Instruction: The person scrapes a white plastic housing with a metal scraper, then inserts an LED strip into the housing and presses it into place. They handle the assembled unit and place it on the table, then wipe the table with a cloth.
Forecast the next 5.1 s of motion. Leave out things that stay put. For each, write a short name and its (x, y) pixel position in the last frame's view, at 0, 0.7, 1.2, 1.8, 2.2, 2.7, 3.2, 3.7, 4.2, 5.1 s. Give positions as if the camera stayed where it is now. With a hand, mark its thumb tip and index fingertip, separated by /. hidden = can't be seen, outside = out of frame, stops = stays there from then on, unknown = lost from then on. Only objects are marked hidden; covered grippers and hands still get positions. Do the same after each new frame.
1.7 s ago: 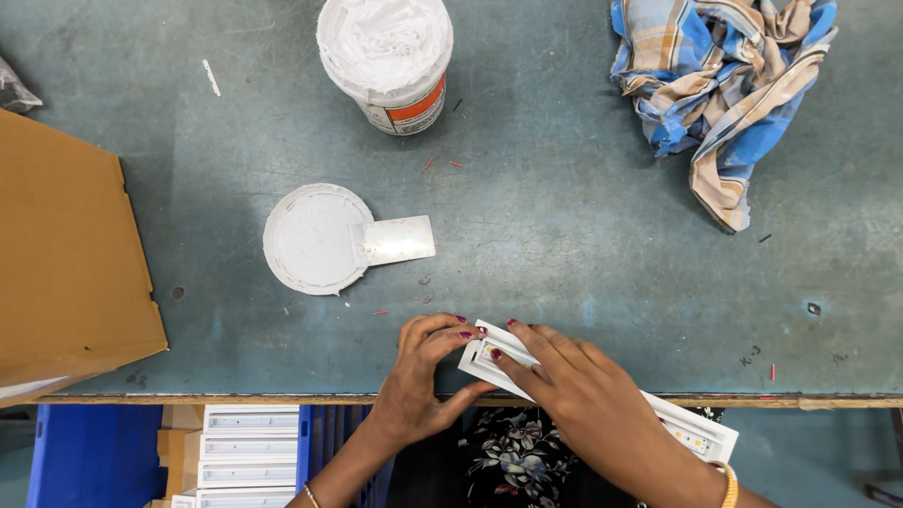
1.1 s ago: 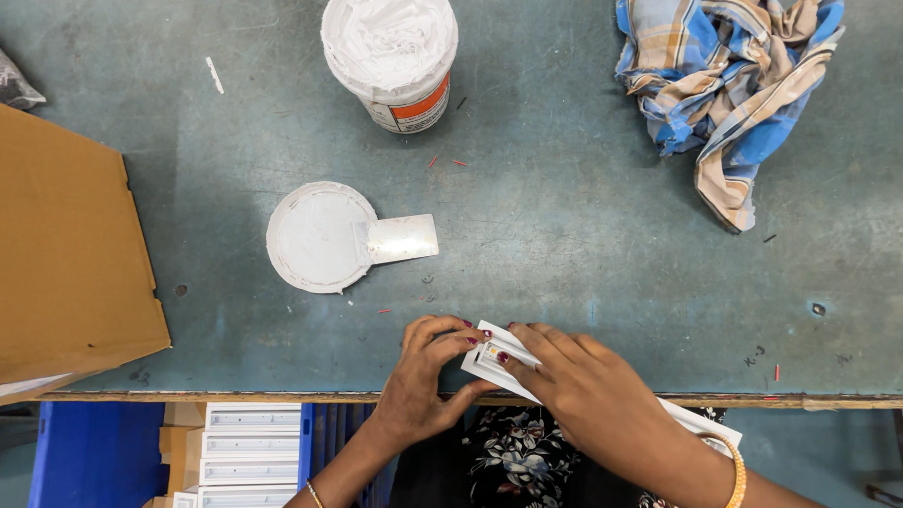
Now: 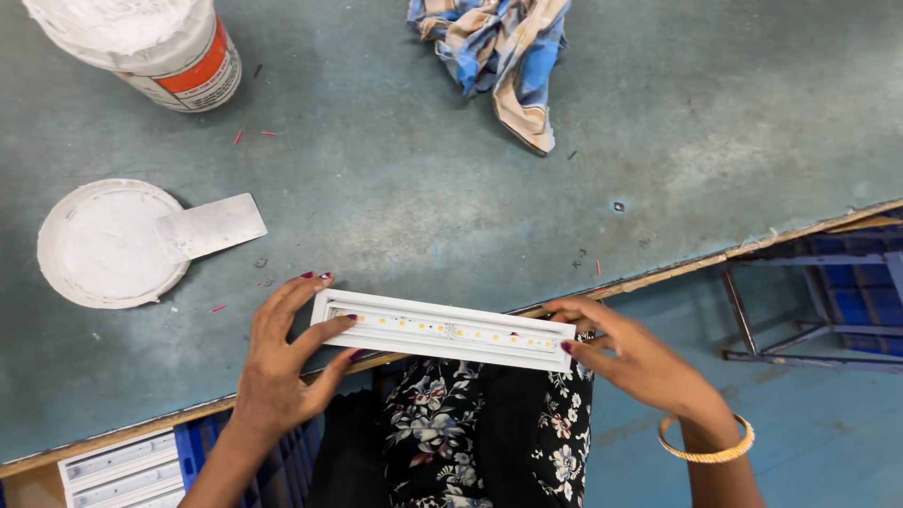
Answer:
long white LED light housing: (442, 332) (440, 325) (446, 318) (435, 325) (428, 325) (425, 318) (424, 319) (430, 311) (437, 312) (436, 316)
left hand: (351, 353)/(350, 320) (348, 344)/(342, 311) (367, 340)/(367, 308) (355, 346)/(355, 314) (417, 364)/(432, 323) (480, 365)/(486, 333) (453, 362)/(447, 335) (436, 345)/(438, 306) (409, 352)/(412, 306) (393, 340)/(402, 309)
right hand: (566, 350)/(545, 309) (527, 342)/(533, 329) (529, 335)/(529, 324) (547, 336)/(518, 317) (550, 353)/(529, 303) (552, 342)/(541, 295) (549, 335)/(545, 298) (542, 324)/(530, 299) (546, 323)/(532, 303) (516, 321)/(524, 288)

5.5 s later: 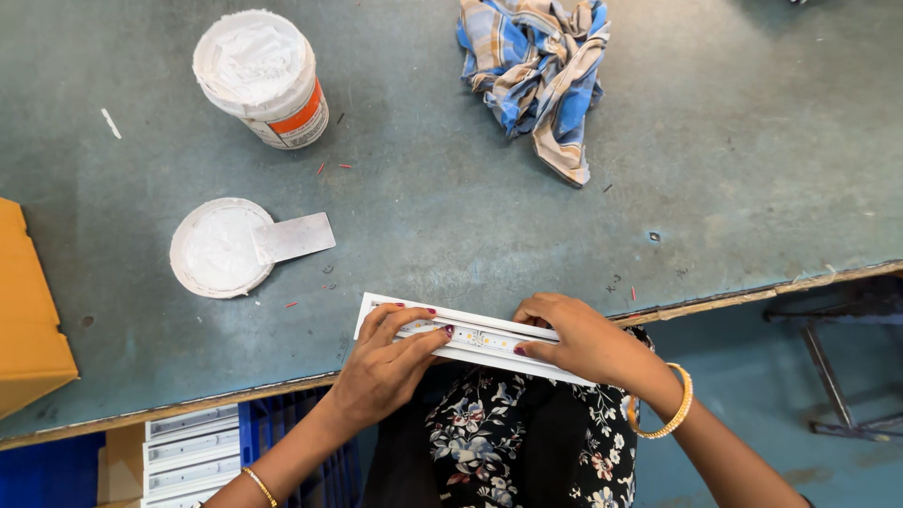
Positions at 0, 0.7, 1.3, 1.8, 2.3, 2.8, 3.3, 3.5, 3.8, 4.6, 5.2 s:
long white LED light housing: (477, 340) (478, 343) (477, 342) (480, 336) (491, 332) (522, 312) (521, 271) (528, 260) (522, 277) (509, 284) (486, 279)
left hand: (434, 358)/(444, 334) (439, 360)/(449, 338) (437, 361)/(446, 338) (437, 354)/(444, 327) (441, 359)/(422, 320) (453, 329)/(433, 278) (448, 315)/(413, 256) (444, 309)/(411, 256) (442, 315)/(410, 264) (452, 313)/(425, 266) (456, 303)/(428, 259)
right hand: (516, 351)/(518, 333) (522, 353)/(525, 336) (563, 365)/(563, 347) (577, 362)/(571, 318) (573, 380)/(573, 315) (577, 328)/(570, 279) (568, 269)/(556, 238) (573, 261)/(563, 234) (561, 255)/(550, 228) (460, 292)/(444, 273) (467, 288)/(456, 268)

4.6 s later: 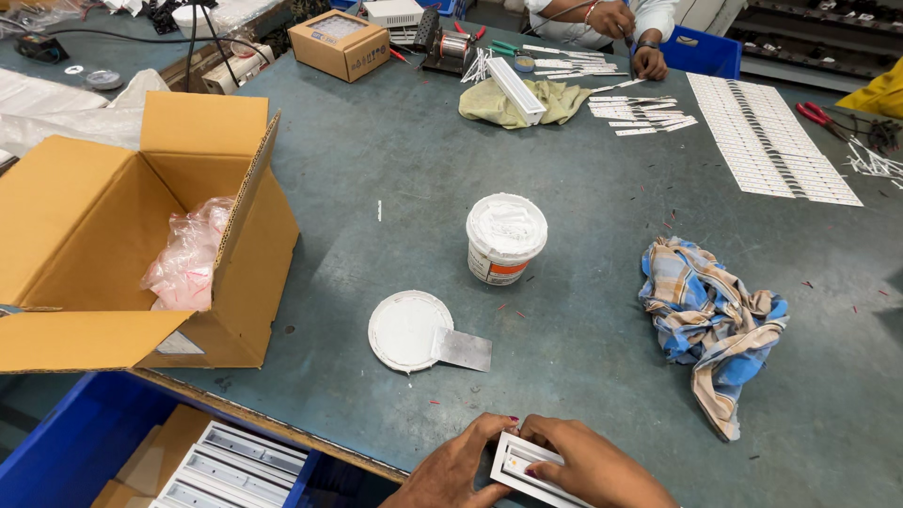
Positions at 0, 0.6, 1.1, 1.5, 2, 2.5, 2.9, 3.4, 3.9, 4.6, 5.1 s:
long white LED light housing: (586, 497) (558, 475) (564, 479) (563, 481) (565, 481) (569, 481) (574, 484) (585, 488) (601, 494) (601, 491) (600, 500)

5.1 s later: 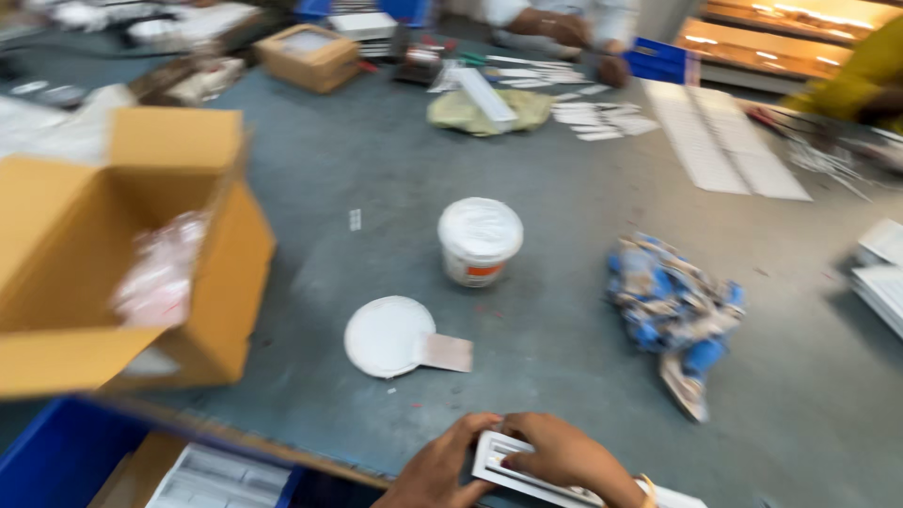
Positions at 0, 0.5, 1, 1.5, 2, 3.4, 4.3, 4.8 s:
long white LED light housing: (587, 490) (545, 470) (509, 453) (588, 488) (597, 489) (601, 494) (585, 496) (499, 468)

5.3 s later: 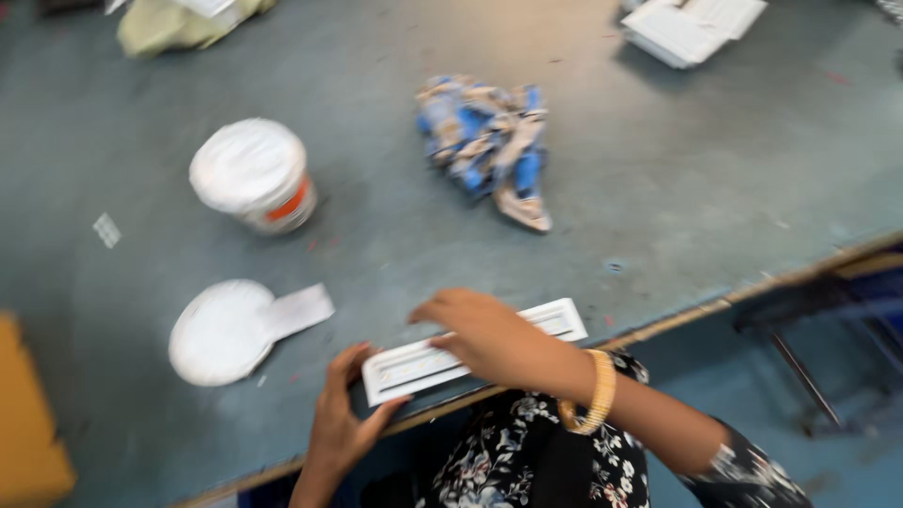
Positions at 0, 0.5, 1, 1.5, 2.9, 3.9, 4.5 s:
long white LED light housing: (476, 351) (504, 351) (510, 349) (509, 352) (473, 351) (637, 257) (667, 128)
left hand: (401, 399)/(363, 346) (446, 404)/(409, 355) (451, 407)/(413, 355) (447, 405)/(410, 358) (398, 392)/(353, 351) (391, 383)/(348, 332) (397, 346)/(342, 297)
right hand: (434, 352)/(418, 325) (518, 363)/(436, 371) (508, 372)/(435, 373) (587, 294)/(544, 267) (568, 312)/(558, 272) (681, 303)/(724, 255) (653, 156)/(724, 111)

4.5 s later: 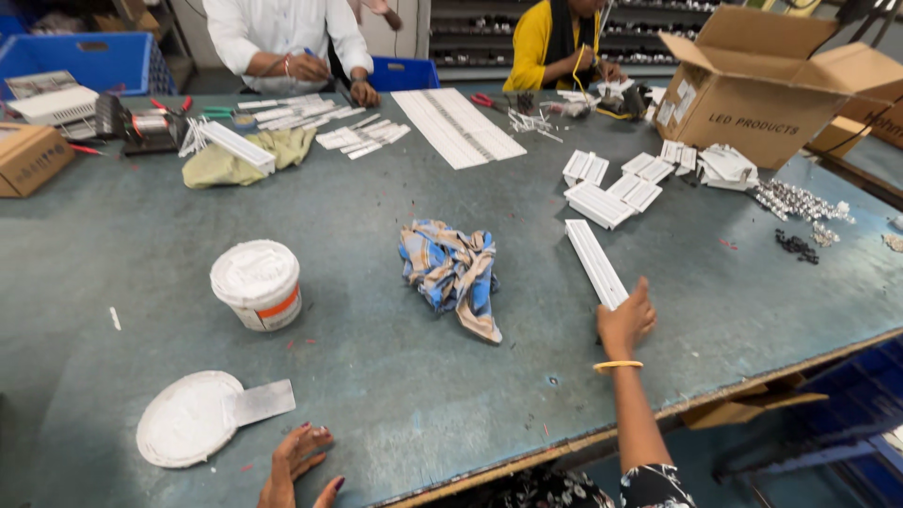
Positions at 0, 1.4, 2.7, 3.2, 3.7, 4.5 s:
blue and beige plaid cloth: (449, 271) (465, 388) (445, 384) (451, 388) (449, 350) (470, 347)
left hand: (353, 458)/(308, 400) (503, 387)/(496, 385) (472, 377)/(469, 357) (449, 360)/(468, 344) (452, 359)/(457, 341) (467, 374)/(467, 345)
right hand: (597, 291)/(647, 259) (482, 347)/(493, 347) (453, 404)/(464, 373) (423, 388)/(436, 363) (434, 318)/(445, 318) (458, 310)/(471, 317)

